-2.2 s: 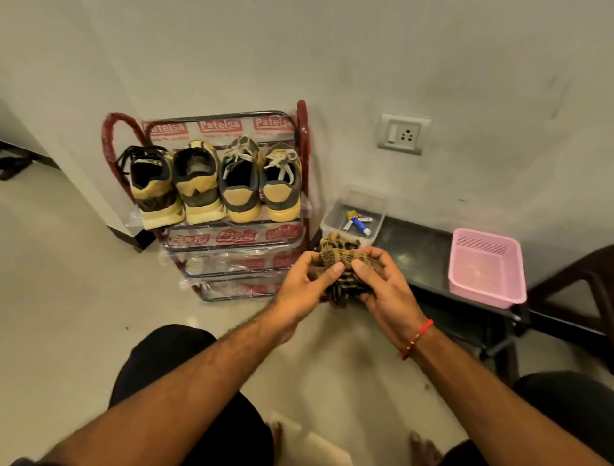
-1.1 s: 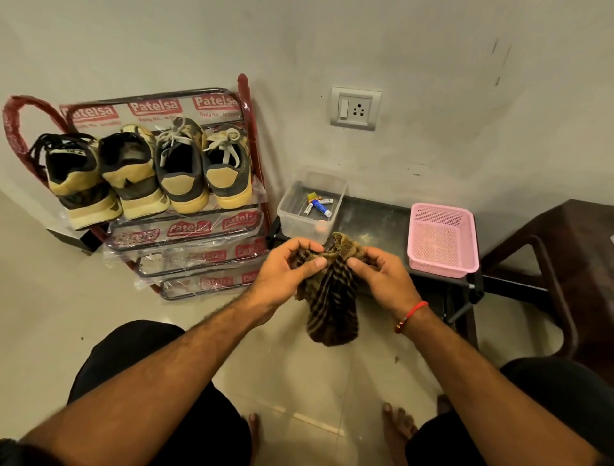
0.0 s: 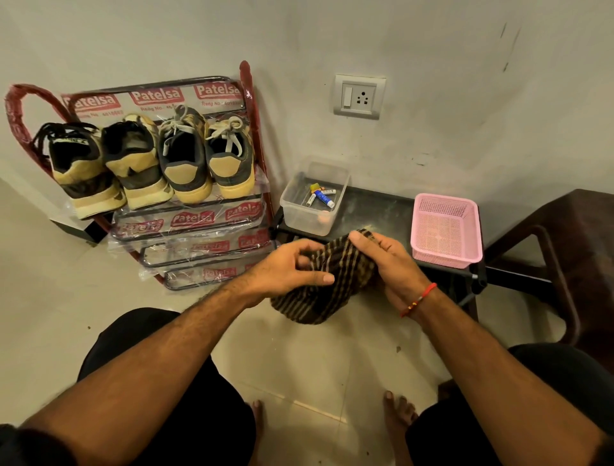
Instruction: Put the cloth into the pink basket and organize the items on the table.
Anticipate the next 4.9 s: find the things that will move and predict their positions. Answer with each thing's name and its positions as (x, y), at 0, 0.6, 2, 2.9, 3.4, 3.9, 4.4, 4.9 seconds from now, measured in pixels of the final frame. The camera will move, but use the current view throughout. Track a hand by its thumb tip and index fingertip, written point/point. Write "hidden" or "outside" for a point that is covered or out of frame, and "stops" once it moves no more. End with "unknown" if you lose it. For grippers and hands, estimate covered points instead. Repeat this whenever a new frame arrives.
brown and black checked cloth: (329, 277) (323, 282) (323, 251) (341, 242) (419, 236) (440, 245) (437, 243) (441, 241)
left hand: (331, 278)/(329, 257) (310, 230)/(319, 227) (303, 220)/(299, 219) (322, 225)/(324, 214) (395, 236)/(391, 214) (421, 245)/(418, 234) (431, 247)/(427, 229) (456, 276)/(446, 236)
right hand: (351, 236)/(345, 249) (365, 231)/(325, 251) (359, 237)/(364, 238) (366, 230)/(368, 223) (439, 218)/(450, 212) (470, 233)/(475, 228) (467, 237)/(467, 231) (469, 265)/(474, 249)

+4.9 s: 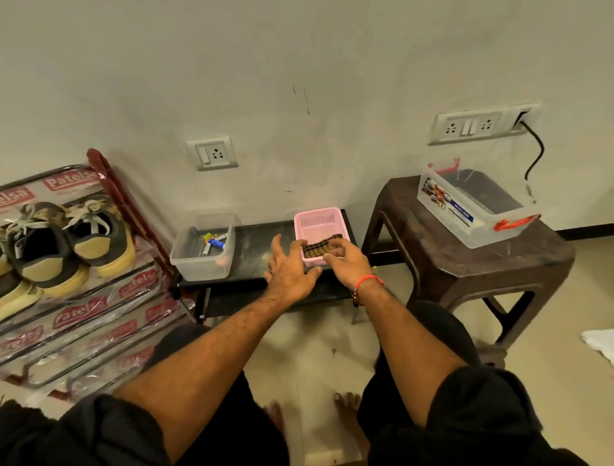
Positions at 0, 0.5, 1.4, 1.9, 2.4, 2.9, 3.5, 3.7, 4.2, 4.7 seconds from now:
white marker with black cap: hidden hidden (451, 461) (451, 461) (451, 461) (452, 465) (444, 432) (451, 430) (499, 371) (522, 234)
black pen: hidden hidden outside outside outside outside outside (464, 459) (536, 377) (554, 265)
left hand: (319, 270)/(305, 242) (350, 290)/(348, 269) (465, 412)/(475, 384) (465, 447)/(468, 428) (444, 464)/(433, 447) outside/(426, 449) (438, 442)/(429, 431) (448, 429)/(439, 420) (513, 363)/(507, 356) (520, 237)/(518, 223)
right hand: (327, 258)/(329, 245) (364, 281)/(361, 279) (525, 400)/(512, 396) (524, 463)/(515, 456) outside outside (456, 460)/outside (466, 448)/(469, 459) (537, 383)/(523, 381) (556, 284)/(549, 272)

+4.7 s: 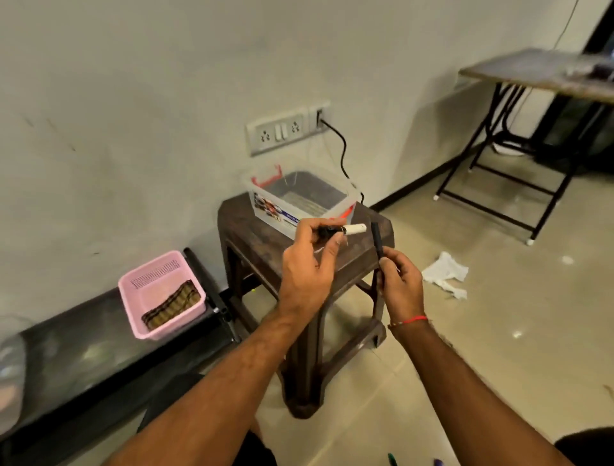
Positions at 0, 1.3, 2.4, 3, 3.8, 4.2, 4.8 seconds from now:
green pen: (391, 459) (391, 459) (391, 459) (391, 459) outside (368, 428) (368, 286)
white marker with blue cap: (437, 462) (437, 462) (437, 462) (437, 462) outside (412, 416) (396, 267)
left hand: (339, 237)/(334, 222) (266, 195)/(262, 187) (384, 410)/(380, 397) (394, 460)/(384, 465) (384, 445)/(378, 456) (371, 405)/(364, 410) (374, 252)/(373, 256)
right hand: (385, 262)/(377, 253) (305, 217)/(292, 208) (426, 423)/(416, 414) outside/(437, 463) outside (415, 421)/(413, 421) (395, 274)/(394, 258)

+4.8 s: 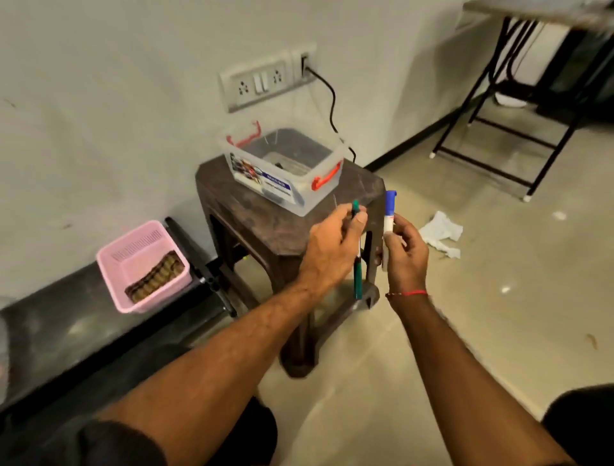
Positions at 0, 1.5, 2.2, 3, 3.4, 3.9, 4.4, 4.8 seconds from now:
green pen: (357, 250) (294, 158) stops
white marker with blue cap: (388, 229) (287, 164) stops
pink and black highlighter: outside outside outside outside (405, 438) (383, 394) (357, 344) (351, 281)
left hand: (363, 213)/(363, 218) (257, 144)/(257, 137) (358, 296)/(357, 277) (373, 411)/(372, 385) (383, 443)/(379, 424) (374, 432)/(370, 418) (359, 354)/(351, 346) (346, 285)/(348, 281)
right hand: (387, 236)/(386, 219) (315, 140)/(307, 128) (387, 266)/(377, 250) (415, 398)/(401, 384) (420, 462)/(425, 449) (412, 459)/(417, 454) (355, 336)/(362, 337) (361, 273)/(359, 271)

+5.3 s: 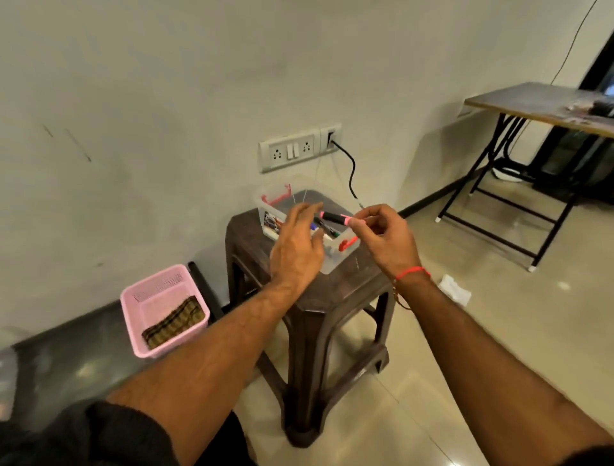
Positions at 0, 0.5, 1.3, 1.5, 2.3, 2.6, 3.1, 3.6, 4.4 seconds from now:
pink and black highlighter: (336, 218) (314, 242) stops
clear plastic box with red handles: (309, 224) (309, 224) (312, 217) (307, 222) (299, 218) (301, 217) (283, 209) (288, 207) (291, 205)
left hand: (323, 231)/(321, 208) (312, 230)/(310, 224) (301, 253)/(293, 231) (294, 249)/(285, 230) (288, 228)/(264, 218) (261, 212)/(253, 205) (273, 215)/(232, 200) (252, 198)/(225, 188) (249, 196)/(228, 184)
right hand: (346, 219)/(355, 221) (328, 225)/(326, 235) (357, 206)/(351, 199) (356, 206)/(350, 204) (344, 210)/(338, 213) (339, 216)/(328, 222) (309, 219)/(301, 193) (312, 207)/(306, 200) (310, 206)/(304, 198)

